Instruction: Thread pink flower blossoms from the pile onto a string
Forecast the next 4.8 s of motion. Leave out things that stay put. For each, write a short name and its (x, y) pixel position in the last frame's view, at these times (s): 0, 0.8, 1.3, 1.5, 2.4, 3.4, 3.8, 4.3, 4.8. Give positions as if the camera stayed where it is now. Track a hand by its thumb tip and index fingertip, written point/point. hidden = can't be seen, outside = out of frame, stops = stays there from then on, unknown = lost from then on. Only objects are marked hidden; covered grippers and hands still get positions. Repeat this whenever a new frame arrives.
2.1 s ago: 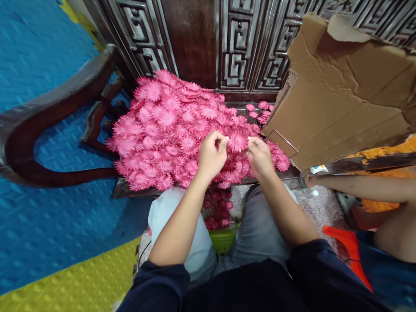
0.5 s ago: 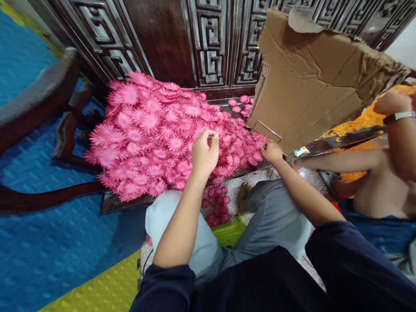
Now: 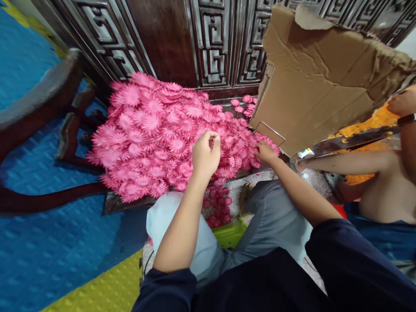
pink flower blossom: hidden hidden hidden hidden hidden hidden (144, 89) (156, 75) (178, 89)
left hand: (218, 137)/(221, 139) (218, 138)/(220, 140) (219, 139)/(221, 141) (220, 139)/(222, 142) (210, 139)/(215, 139) (166, 139)/(167, 134) (162, 123)/(164, 127) (156, 125)/(151, 125) (169, 128)/(157, 115)
right hand: (253, 151)/(252, 147) (267, 148)/(261, 144) (259, 150)/(255, 149) (258, 150)/(256, 148) (248, 126)/(253, 130) (150, 92)/(162, 87) (147, 106)/(159, 99) (160, 90)/(165, 94) (175, 98)/(178, 100)

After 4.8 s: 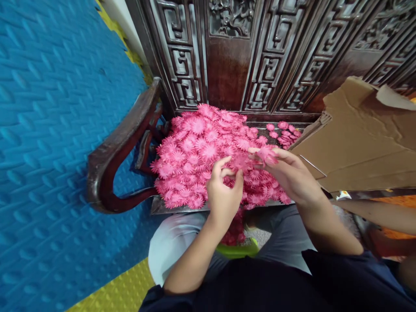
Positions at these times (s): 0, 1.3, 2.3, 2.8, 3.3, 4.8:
stack of pink flower blossoms: hidden hidden (277, 128) (256, 169) (257, 179) (266, 182)
left hand: (240, 171)/(231, 158) (250, 170)/(248, 165) (243, 161)/(243, 158) (258, 175)/(248, 155) (247, 178)/(246, 175) (267, 186)/(264, 176)
right hand: (265, 162)/(264, 162) (295, 164)/(294, 160) (271, 130)/(274, 121) (268, 167)/(266, 173) (268, 194)/(269, 182) (268, 190)/(271, 189)

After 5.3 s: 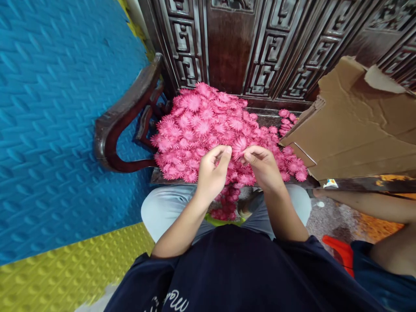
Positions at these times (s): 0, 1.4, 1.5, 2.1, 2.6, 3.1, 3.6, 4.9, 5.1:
stack of pink flower blossoms: (239, 149) (240, 154) (240, 154) (237, 160) (247, 153) (293, 141) (255, 143) (246, 150) (247, 148)
pink flower blossom: hidden hidden hidden hidden (236, 157) (191, 136) hidden hidden hidden
left hand: (232, 147)/(234, 156) (236, 160)/(238, 163) (237, 159)/(238, 162) (231, 153)/(231, 161) (229, 152)/(226, 162) (186, 137)/(190, 147) (223, 122)/(220, 115) (244, 150)/(245, 150) (245, 153)/(246, 154)
right hand: (244, 154)/(243, 156) (248, 151)/(246, 157) (248, 152)/(245, 157) (243, 154)/(241, 156) (254, 146)/(256, 153) (293, 145)/(292, 150) (263, 144)/(264, 144) (248, 153)/(252, 151) (250, 152)/(253, 149)

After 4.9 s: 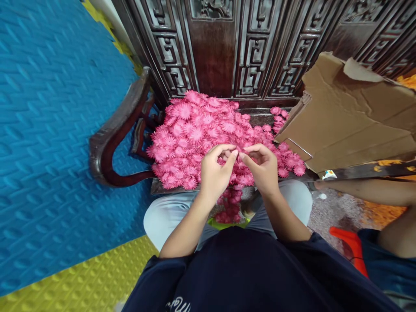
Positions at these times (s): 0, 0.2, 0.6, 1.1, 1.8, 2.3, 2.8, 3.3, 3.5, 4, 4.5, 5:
stack of pink flower blossoms: (239, 152) (239, 150) (240, 150) (238, 156) (235, 159) (236, 154) (278, 137) (234, 143) (235, 146) stops
pink flower blossom: hidden hidden hidden hidden hidden (227, 155) (165, 130) hidden hidden hidden hidden hidden
left hand: (236, 152)/(237, 151) (238, 155)/(239, 155) (241, 153)/(238, 157) (239, 158)/(235, 159) (235, 157)/(233, 161) (225, 153)/(220, 153) (172, 134)/(170, 137) (221, 142)/(221, 141) (229, 146)/(224, 140) (239, 154)/(237, 151) (236, 156)/(236, 160) (229, 151)/(230, 157)
right hand: (241, 155)/(244, 152) (243, 153)/(245, 150) (242, 153)/(244, 150) (247, 154)/(247, 158) (233, 165)/(236, 156) (247, 152)/(247, 153) (278, 141)/(278, 143) (244, 143)/(244, 144) (242, 146)/(242, 144) (242, 148)/(244, 150) (241, 151)/(244, 150) (238, 155)/(240, 152)

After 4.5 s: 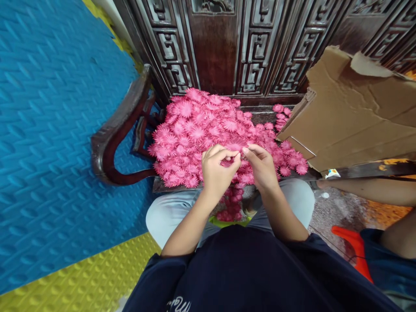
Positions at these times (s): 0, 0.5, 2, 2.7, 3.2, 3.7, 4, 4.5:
stack of pink flower blossoms: (236, 150) (235, 147) (242, 152) (232, 144) (233, 149) (235, 143) (256, 141) (236, 146)
left hand: (238, 155)/(238, 159) (230, 150)/(232, 156) (213, 130)/(213, 131) (232, 144)/(228, 146) (229, 143)/(231, 146) (226, 144)/(225, 150) (181, 115)/(185, 121) (226, 137)/(225, 146)
right hand: (243, 150)/(245, 148) (240, 154)/(242, 151) (248, 148)/(249, 146) (236, 147)/(234, 144) (230, 155)/(235, 147) (242, 149)/(239, 150) (258, 142)/(256, 141) (245, 144)/(242, 144)

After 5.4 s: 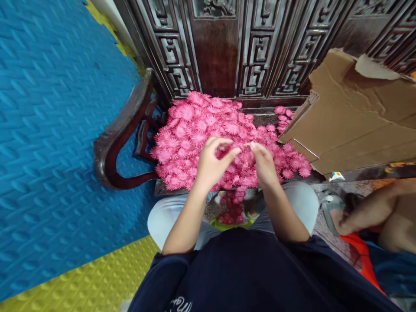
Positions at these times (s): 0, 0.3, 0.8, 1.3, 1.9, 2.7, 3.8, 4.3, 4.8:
stack of pink flower blossoms: (242, 146) (236, 149) (236, 153) (237, 160) (242, 159) (238, 162) (236, 156) (237, 159) (237, 163)
left hand: (236, 149)/(233, 144) (228, 147)/(230, 146) (227, 150)/(224, 145) (230, 156)/(232, 153) (243, 164)/(240, 164) (236, 162)/(234, 162) (234, 161)/(234, 160) (239, 164)/(231, 168) (234, 161)/(235, 162)
right hand: (250, 144)/(244, 147) (252, 151)/(245, 149) (243, 163)/(244, 162) (238, 165)/(241, 165) (242, 166)/(244, 167) (242, 164)/(242, 166) (239, 162)/(239, 162) (243, 162)/(243, 162) (241, 165)/(241, 162)

